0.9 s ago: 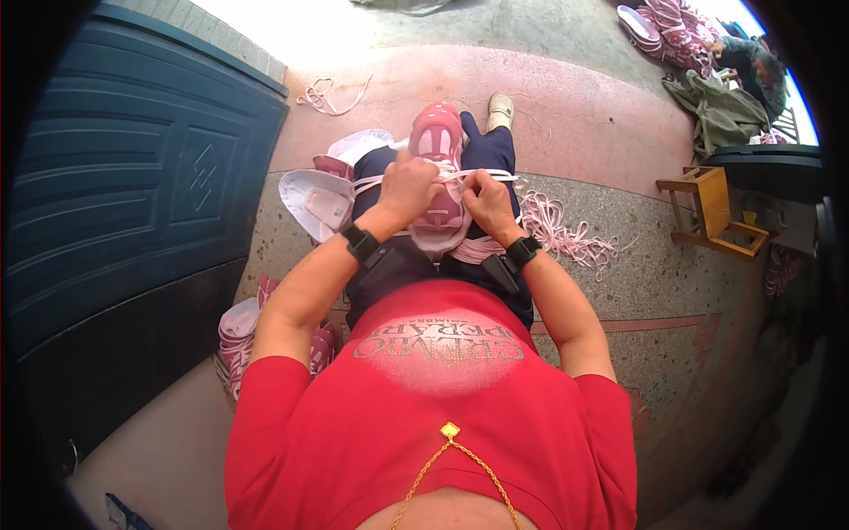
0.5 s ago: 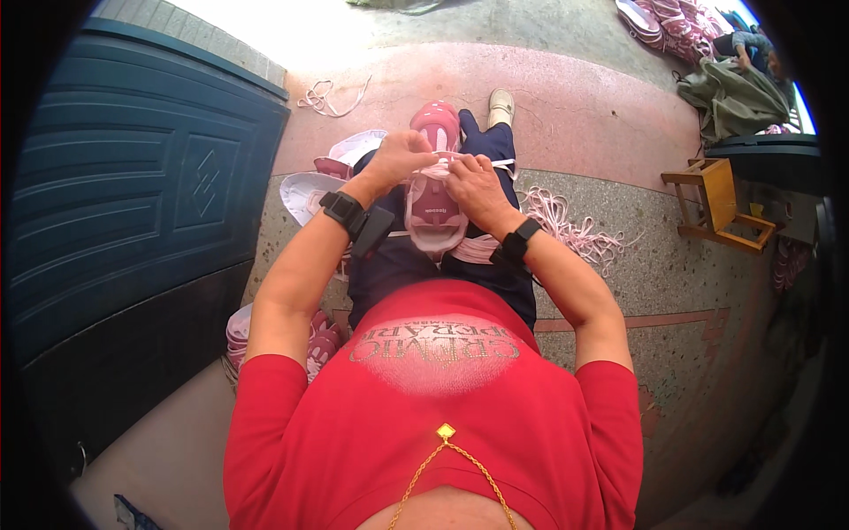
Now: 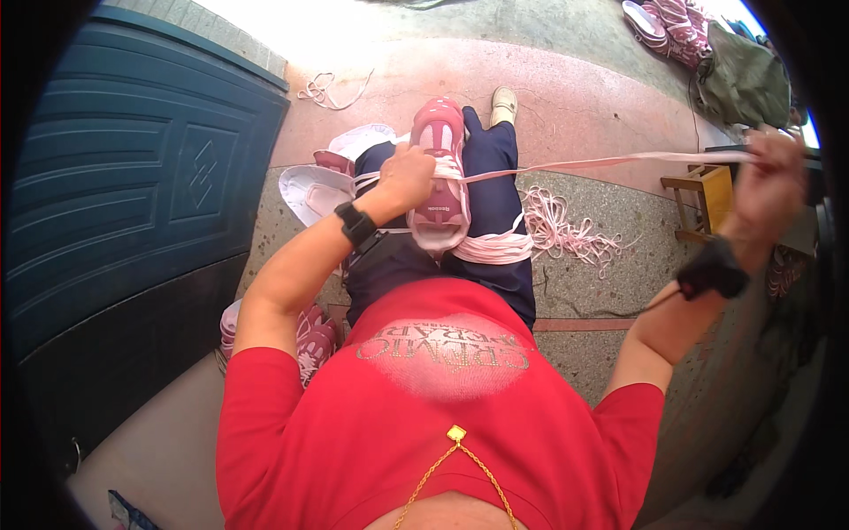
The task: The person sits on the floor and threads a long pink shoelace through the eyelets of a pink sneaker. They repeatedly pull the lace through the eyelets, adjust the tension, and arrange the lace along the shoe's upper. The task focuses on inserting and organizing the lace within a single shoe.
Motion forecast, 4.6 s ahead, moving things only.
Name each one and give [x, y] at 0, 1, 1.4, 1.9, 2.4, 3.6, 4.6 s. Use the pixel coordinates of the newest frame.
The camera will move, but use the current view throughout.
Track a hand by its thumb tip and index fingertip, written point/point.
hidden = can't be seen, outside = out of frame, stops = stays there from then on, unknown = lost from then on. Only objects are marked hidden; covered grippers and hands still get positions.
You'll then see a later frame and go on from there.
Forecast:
long pale pink shoelace: [454, 172] [431, 168] [436, 163] [439, 165] [435, 167] [436, 172] [421, 169]
left hand: [429, 179]/[425, 172] [414, 156]/[412, 143] [431, 189]/[431, 186] [423, 173]/[421, 173] [424, 180]/[418, 180] [335, 125]/[342, 128] [405, 171]/[402, 183]
right hand: [802, 150]/[792, 130] [448, 188]/[446, 184] [446, 190]/[445, 176] [453, 165]/[449, 167] [448, 171]/[444, 162] [553, 188]/[541, 183] [436, 185]/[435, 179]

